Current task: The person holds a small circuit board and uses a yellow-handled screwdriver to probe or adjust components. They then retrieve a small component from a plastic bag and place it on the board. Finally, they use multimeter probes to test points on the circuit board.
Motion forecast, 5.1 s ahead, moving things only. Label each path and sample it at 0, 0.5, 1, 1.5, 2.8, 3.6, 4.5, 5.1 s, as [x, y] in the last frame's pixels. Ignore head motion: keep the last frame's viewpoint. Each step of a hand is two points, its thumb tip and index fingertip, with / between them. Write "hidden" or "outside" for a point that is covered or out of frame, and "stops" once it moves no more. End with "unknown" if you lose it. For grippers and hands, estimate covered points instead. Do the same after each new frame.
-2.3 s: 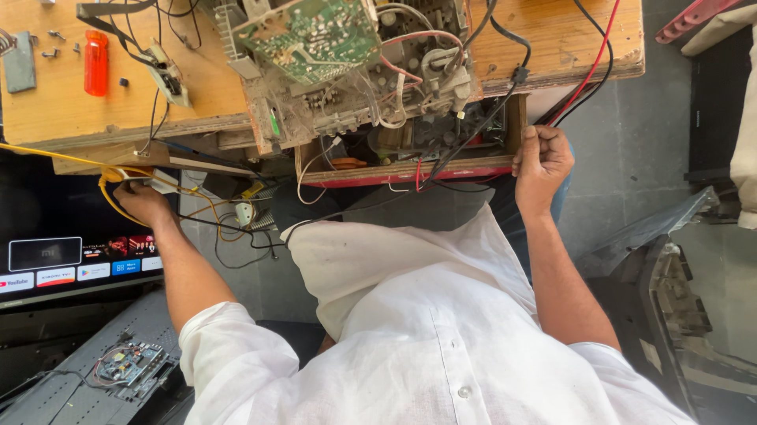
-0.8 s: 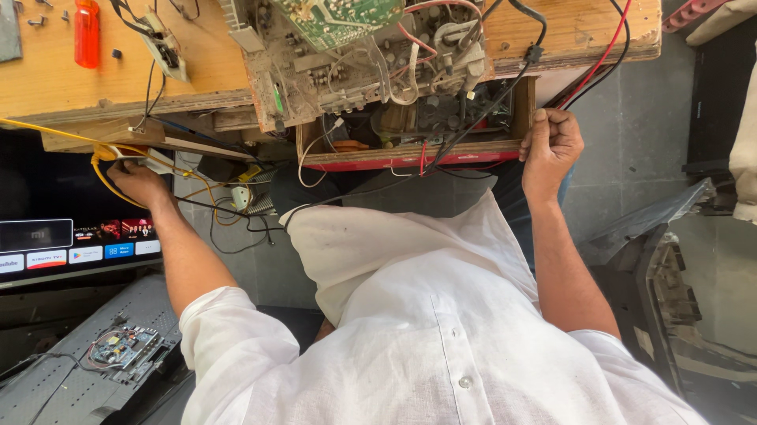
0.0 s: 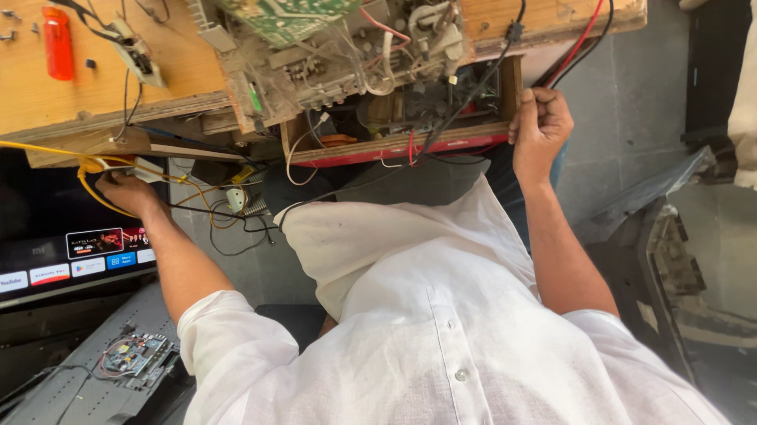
black power plug with cord: [110, 178] [107, 178] [113, 178] [116, 176] [129, 167] [136, 169] [129, 173] [129, 173]
left hand: [97, 159]/[82, 148] [105, 153]/[100, 141] [118, 152]/[107, 140] [122, 153]/[107, 145] [139, 141]/[126, 135] [158, 141]/[136, 124] outside outside
right hand: [527, 91]/[525, 97] [524, 96]/[523, 104] [525, 98]/[524, 105] [527, 95]/[526, 101] [535, 89]/[533, 97] [542, 85]/[539, 95] stops

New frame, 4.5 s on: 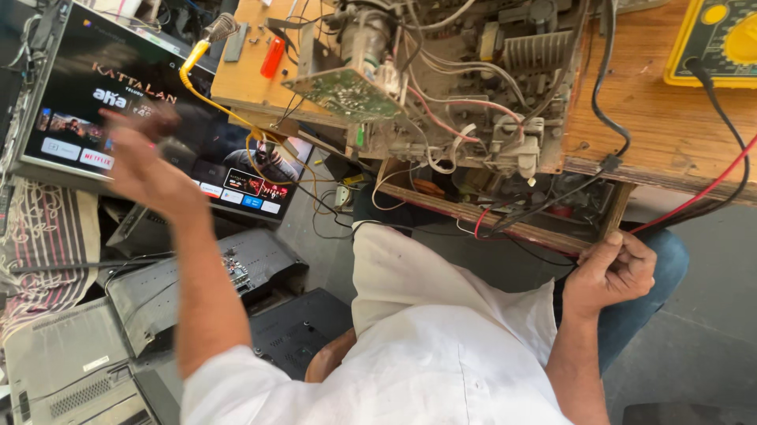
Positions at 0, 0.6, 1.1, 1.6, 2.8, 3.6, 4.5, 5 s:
red multimeter probe with lead: [660, 220] [665, 221] [662, 221] [662, 222] [682, 221] [665, 230] [512, 269] [511, 269]
grey multimeter probe with black lead: [672, 222] [676, 226] [673, 225] [673, 226] hidden [681, 232] [542, 263] [532, 267]
left hand: [136, 132]/[165, 113] [380, 96]/[436, 60] [377, 59]/[409, 66] [371, 64]/[408, 67] unknown
right hand: [616, 231]/[614, 239] [618, 232]/[614, 241] [618, 232]/[614, 241] [617, 232]/[609, 243] [616, 235]/[609, 242] [625, 232]/[631, 228] [723, 184]/[727, 197] unknown

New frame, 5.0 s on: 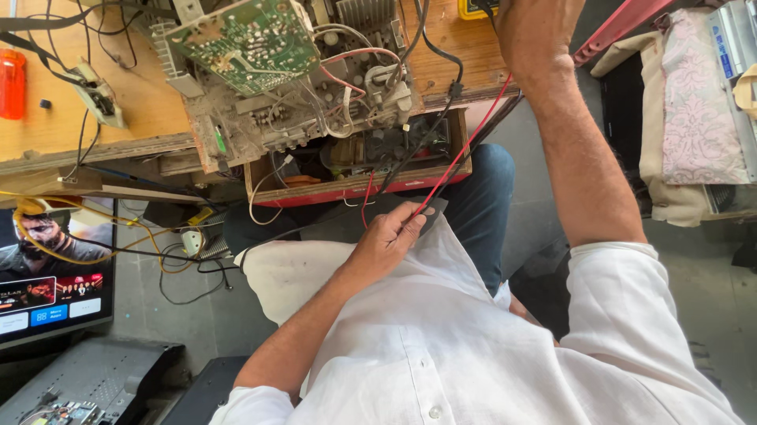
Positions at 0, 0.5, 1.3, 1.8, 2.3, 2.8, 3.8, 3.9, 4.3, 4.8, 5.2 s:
red multimeter probe with lead: [435, 191] [433, 192] [312, 221] [159, 247] [257, 248] [308, 242] [382, 219] [377, 213] [345, 185] [328, 166] [327, 169]
grey multimeter probe with black lead: [450, 181] [454, 170] [319, 224] [164, 262] [248, 263] [290, 235] [155, 178] [157, 172] [162, 167] stops
left hand: [423, 219]/[432, 214] [423, 218]/[434, 209] [244, 230]/[237, 221] [14, 317]/[86, 259] [86, 262]/[188, 241] [319, 258]/[306, 224] [171, 171]/[159, 161] [170, 164]/[160, 155] [179, 157]/[164, 153] stops

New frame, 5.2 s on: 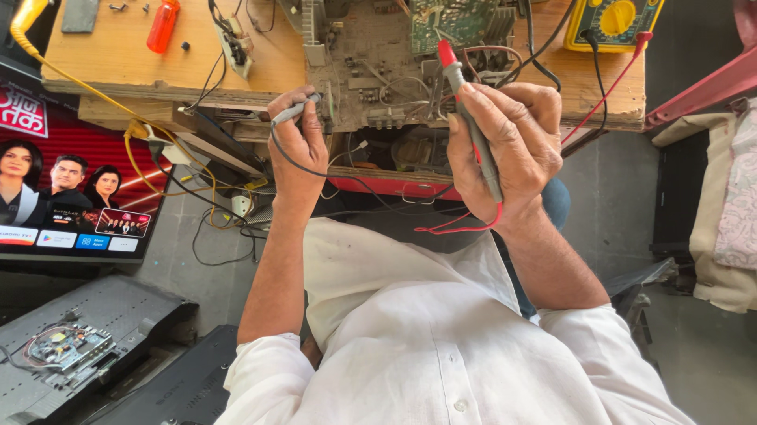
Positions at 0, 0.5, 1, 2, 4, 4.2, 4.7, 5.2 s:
right hand: [455, 113]/[466, 86] [447, 116]/[463, 89] stops

